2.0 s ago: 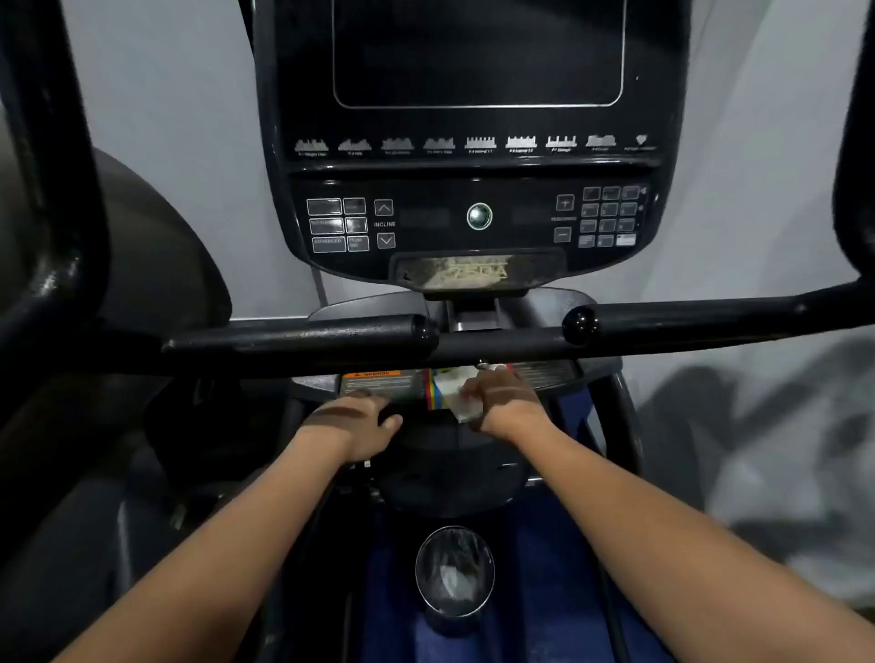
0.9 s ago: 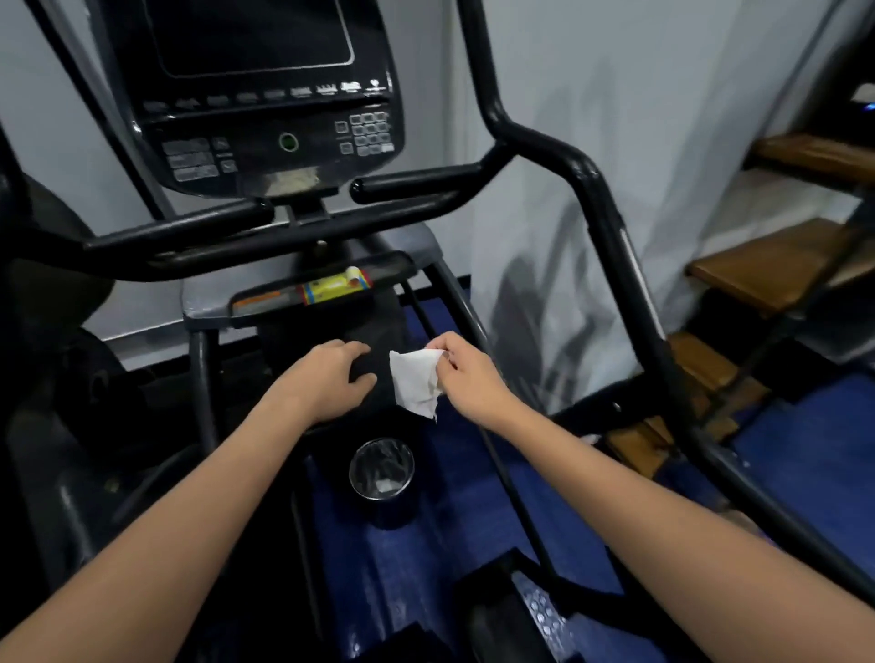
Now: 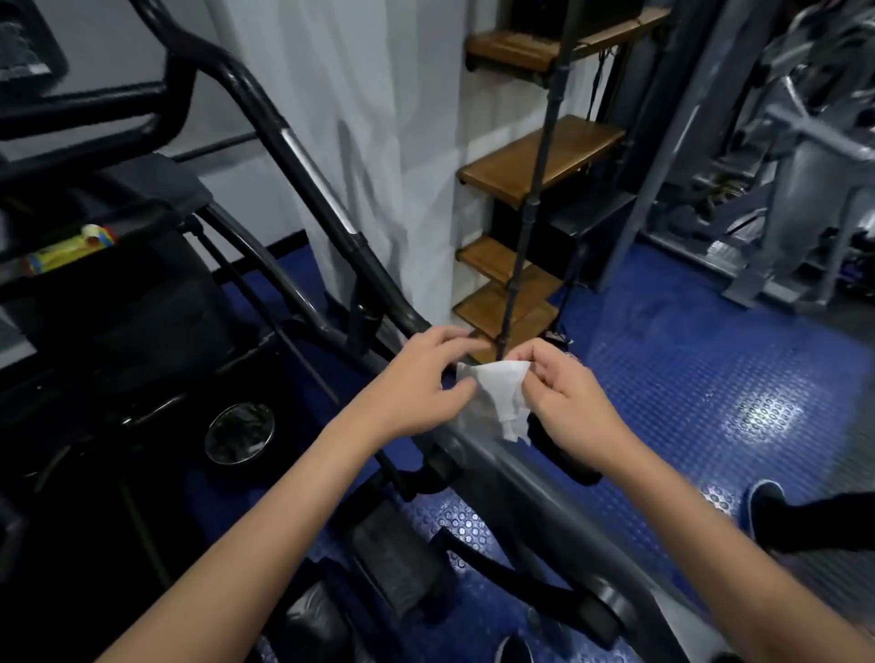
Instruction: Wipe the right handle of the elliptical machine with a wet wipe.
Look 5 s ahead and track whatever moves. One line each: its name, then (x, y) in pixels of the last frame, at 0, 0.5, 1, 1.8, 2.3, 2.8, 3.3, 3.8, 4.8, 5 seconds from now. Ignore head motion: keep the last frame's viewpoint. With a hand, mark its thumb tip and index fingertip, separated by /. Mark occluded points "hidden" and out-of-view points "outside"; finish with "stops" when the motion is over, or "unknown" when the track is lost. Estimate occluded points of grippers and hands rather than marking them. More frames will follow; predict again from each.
white wet wipe: (500, 392) (529, 416) (559, 439) (490, 376) (478, 369) (494, 390) (564, 446) (544, 412) (472, 359) (489, 371)
left hand: (473, 378)/(488, 343) (521, 381)/(514, 394) (560, 417)/(555, 417) (479, 343)/(457, 365) (466, 342)/(453, 361) (483, 366)/(477, 374) (561, 418)/(543, 428) (537, 381)/(510, 402) (462, 332)/(441, 351) (485, 342)/(454, 357)
right hand: (520, 371)/(504, 376) (573, 399)/(557, 401) (586, 428)/(571, 457) (580, 392)/(541, 413) (578, 391)/(546, 418) (586, 392)/(548, 417) (601, 389)/(560, 400) (589, 389)/(548, 415) stops

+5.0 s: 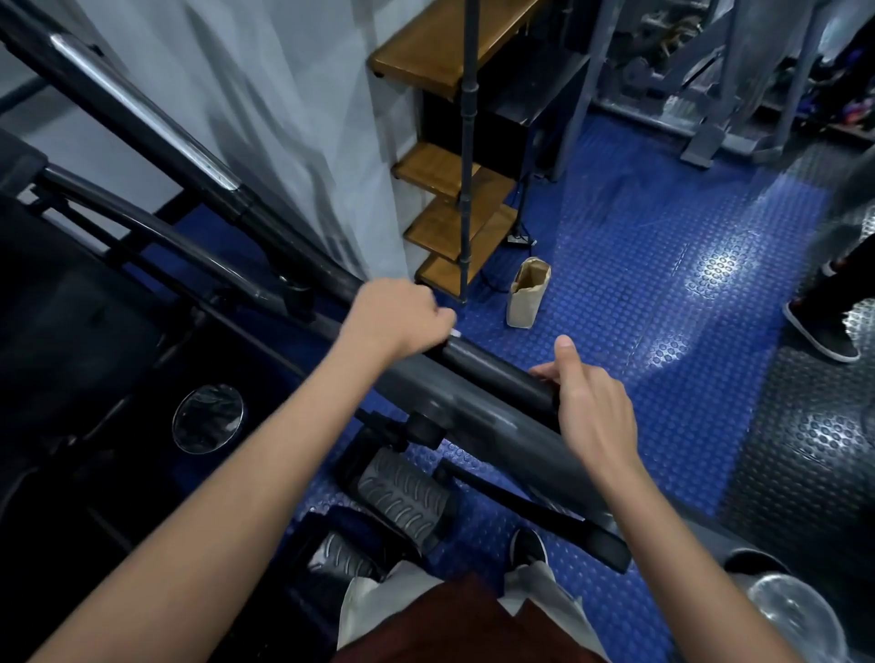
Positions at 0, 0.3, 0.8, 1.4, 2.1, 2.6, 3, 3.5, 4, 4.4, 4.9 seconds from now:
white wet wipe: (454, 332) (497, 375) (521, 377) (467, 342) (406, 303) (459, 357) (464, 362) (374, 316) (405, 331) (391, 323) (353, 301)
left hand: (442, 297)/(408, 326) (488, 350)/(479, 346) (504, 340)/(477, 372) (464, 312)/(428, 332) (411, 309)/(363, 298) (477, 348)/(478, 354) (485, 351)/(499, 362) (393, 296)/(423, 307) (444, 317)/(450, 322) (425, 306)/(447, 320) (388, 282)/(400, 295)
right hand: (575, 339)/(529, 372) (574, 339)/(530, 372) (573, 339)/(531, 372) (577, 338)/(533, 370) (574, 340)/(533, 359) (562, 361)/(553, 421) (556, 366)/(546, 414) (558, 373)/(555, 429) (551, 376)/(553, 426) (550, 381)/(549, 424) (555, 371)/(567, 427)

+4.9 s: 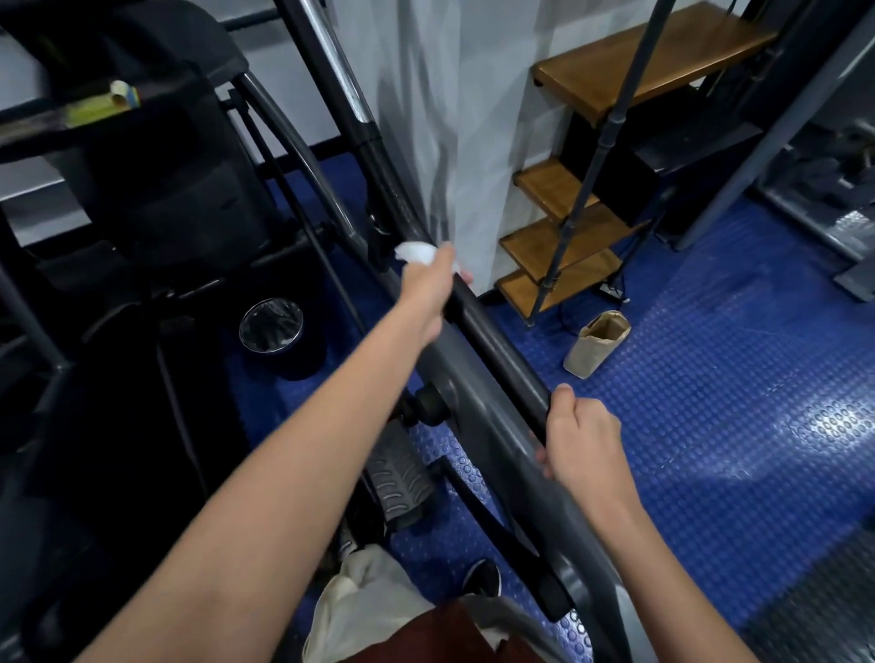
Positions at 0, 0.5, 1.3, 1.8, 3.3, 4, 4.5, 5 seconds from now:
white wet wipe: (418, 254) (491, 354) (428, 244) hidden hidden hidden outside outside
left hand: (455, 251)/(460, 266) (526, 345)/(540, 368) (449, 246)/(427, 208) (423, 191)/(401, 181) (460, 243)/(442, 263) (389, 84)/(362, 96) outside outside
right hand: (566, 387)/(553, 443) (566, 383)/(541, 434) (503, 290)/(482, 295) (484, 283)/(473, 322) (472, 268)/(462, 296) (423, 210)/(420, 250) (380, 92)/(359, 96) (370, 72)/(339, 81)

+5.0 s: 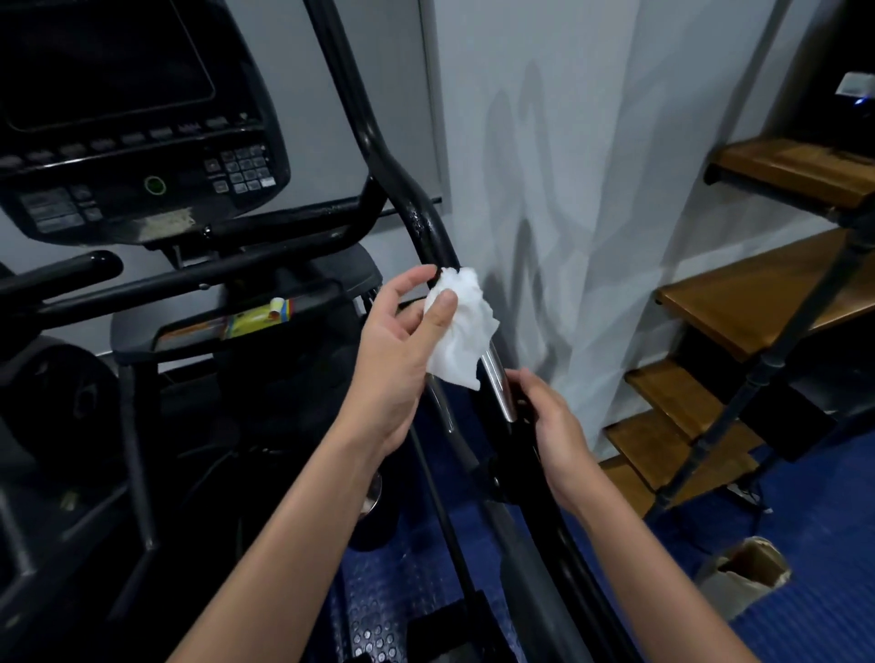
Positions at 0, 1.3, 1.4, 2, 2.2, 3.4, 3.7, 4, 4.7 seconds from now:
white wet wipe: (461, 325) (438, 255) (439, 254) (449, 284) (471, 346) (485, 356) (489, 283) hidden hidden
left hand: (452, 297)/(438, 274) (426, 251)/(450, 276) (438, 246)/(452, 276) (451, 280)/(463, 300) (478, 346)/(489, 358) (507, 378)/(445, 338) (483, 292)/(479, 273) (464, 238)/(428, 258) (464, 220)/(420, 240)
right hand: (520, 368)/(488, 376) (515, 352)/(472, 409) (515, 351)/(478, 411) (516, 370)/(472, 410) (522, 399)/(491, 401) (527, 427)/(512, 421) (522, 422)/(486, 458) (521, 427)/(490, 460) (523, 429)/(489, 461)

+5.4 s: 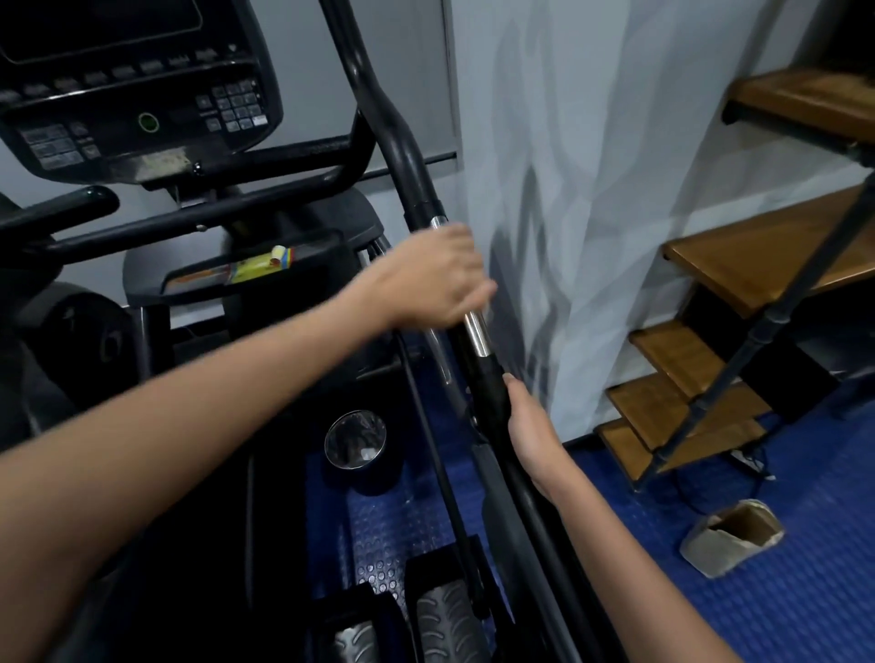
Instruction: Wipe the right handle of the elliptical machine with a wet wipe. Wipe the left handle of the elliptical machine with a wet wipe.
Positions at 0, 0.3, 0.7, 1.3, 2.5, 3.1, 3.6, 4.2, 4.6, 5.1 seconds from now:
white wet wipe: hidden hidden hidden hidden hidden hidden hidden hidden (493, 326) (376, 131)
left hand: (495, 280)/(458, 293) (455, 188)/(415, 211) (522, 381)/(496, 380) (455, 192)/(422, 217) (511, 337)/(486, 352) (440, 142)/(393, 164) (515, 380)/(497, 383) (450, 181)/(426, 206) (481, 331)/(488, 292) (376, 121)/(430, 171)

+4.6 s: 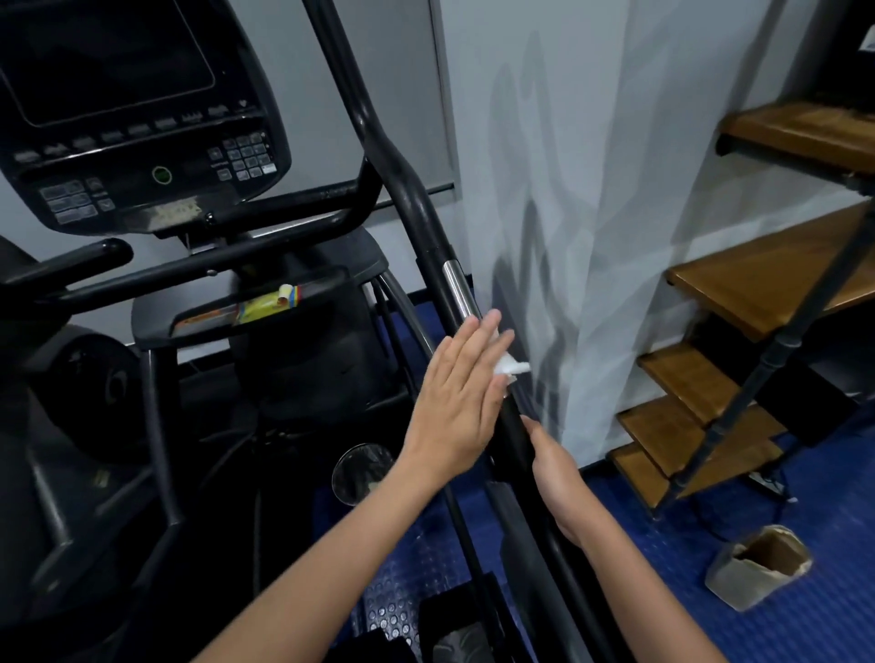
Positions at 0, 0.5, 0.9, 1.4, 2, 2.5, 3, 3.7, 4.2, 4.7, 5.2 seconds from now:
white wet wipe: (509, 366) (386, 180) (379, 184) (402, 146) (419, 157) (408, 145) (398, 161) (393, 183) (402, 206) (414, 203) (401, 159)
left hand: (497, 372)/(501, 332) (387, 173)/(439, 215) (378, 194)/(408, 206) (392, 159)/(391, 133) (395, 146)/(429, 175) (379, 133)/(398, 169) (404, 169)/(371, 156) (394, 159)/(423, 167) (386, 169)/(421, 168) (367, 158)/(428, 174) (383, 149)/(389, 129)
right hand: (524, 421)/(502, 421) (519, 415)/(486, 428) (453, 221)/(431, 234) (426, 177)/(398, 209) (429, 163)/(413, 204) (435, 188)/(413, 229) (441, 163)/(429, 188) (431, 143)/(428, 149) (425, 137)/(456, 137) (426, 138)/(454, 134) (441, 142)/(459, 163)

